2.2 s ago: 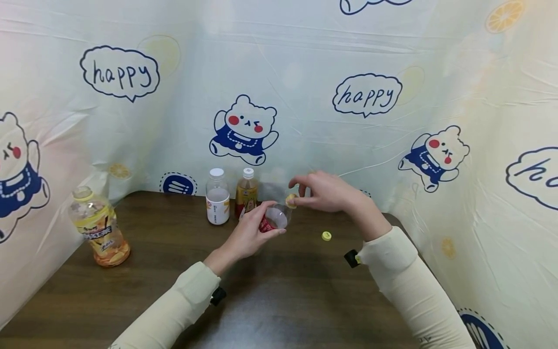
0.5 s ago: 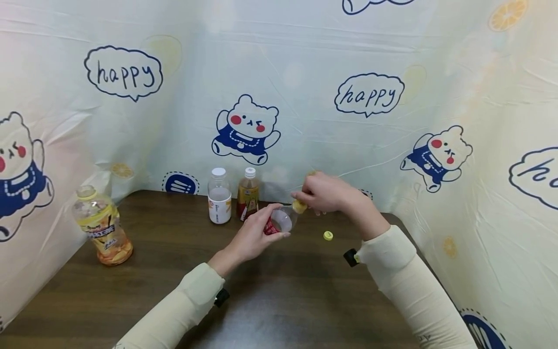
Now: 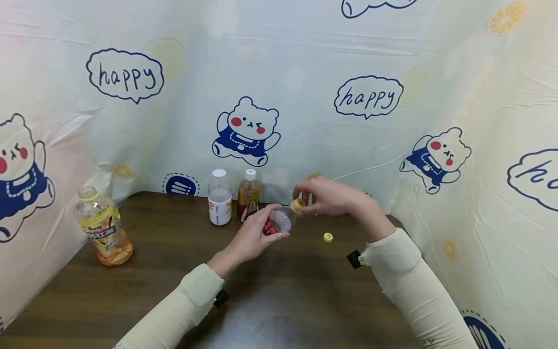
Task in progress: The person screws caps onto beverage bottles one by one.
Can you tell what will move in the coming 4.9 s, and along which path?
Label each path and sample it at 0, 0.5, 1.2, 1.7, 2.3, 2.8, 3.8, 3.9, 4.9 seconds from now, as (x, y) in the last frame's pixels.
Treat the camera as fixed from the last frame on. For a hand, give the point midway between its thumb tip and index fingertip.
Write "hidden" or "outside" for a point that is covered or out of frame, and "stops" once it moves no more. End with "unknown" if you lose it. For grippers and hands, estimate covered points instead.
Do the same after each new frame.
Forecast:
clear cola bottle with red label: (273, 226) (270, 225) (236, 206) (232, 204) stops
golden-orange bottle cap: (297, 206) (293, 204) (233, 176) (230, 173) stops
iced tea bottle with yellow label: (105, 229) (105, 229) (105, 229) (105, 229) (105, 229) (105, 229) (105, 229) (105, 229) (145, 222)
left hand: (277, 221) (273, 219) (229, 195) (224, 191) (222, 192) (193, 196) (82, 198) (85, 201) (132, 205)
right hand: (287, 208) (286, 205) (305, 216) (316, 224) stops

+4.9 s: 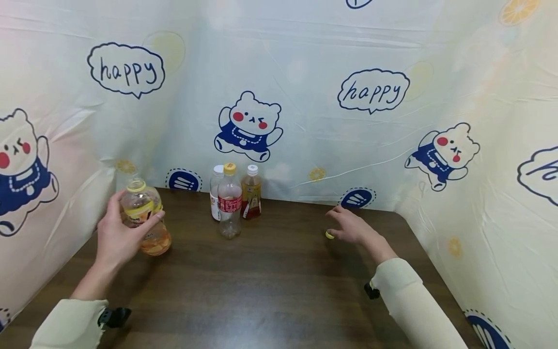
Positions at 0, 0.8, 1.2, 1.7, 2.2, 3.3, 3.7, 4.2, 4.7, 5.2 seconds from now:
iced tea bottle with yellow label: (146, 218) (183, 222) (190, 225) (203, 226) (221, 228) (265, 226) (276, 224) stops
left hand: (134, 201) (178, 206) (187, 210) (199, 212) (220, 217) (264, 217) (276, 215) stops

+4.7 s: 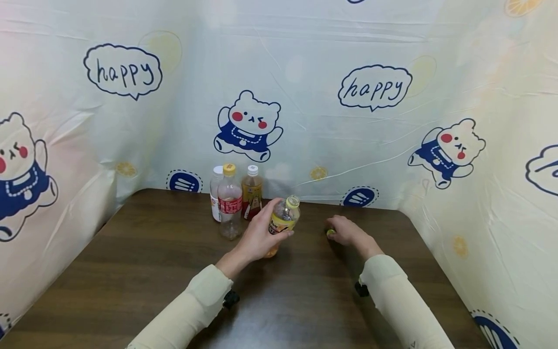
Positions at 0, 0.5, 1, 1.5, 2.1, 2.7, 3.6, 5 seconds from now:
lemon-yellow bottle cap: (330, 233) (330, 232) (331, 221) (324, 206) (311, 195) (304, 198) stops
right hand: (319, 233) (319, 233) (319, 222) (313, 209) (299, 196) (293, 200) (290, 201) (291, 205)

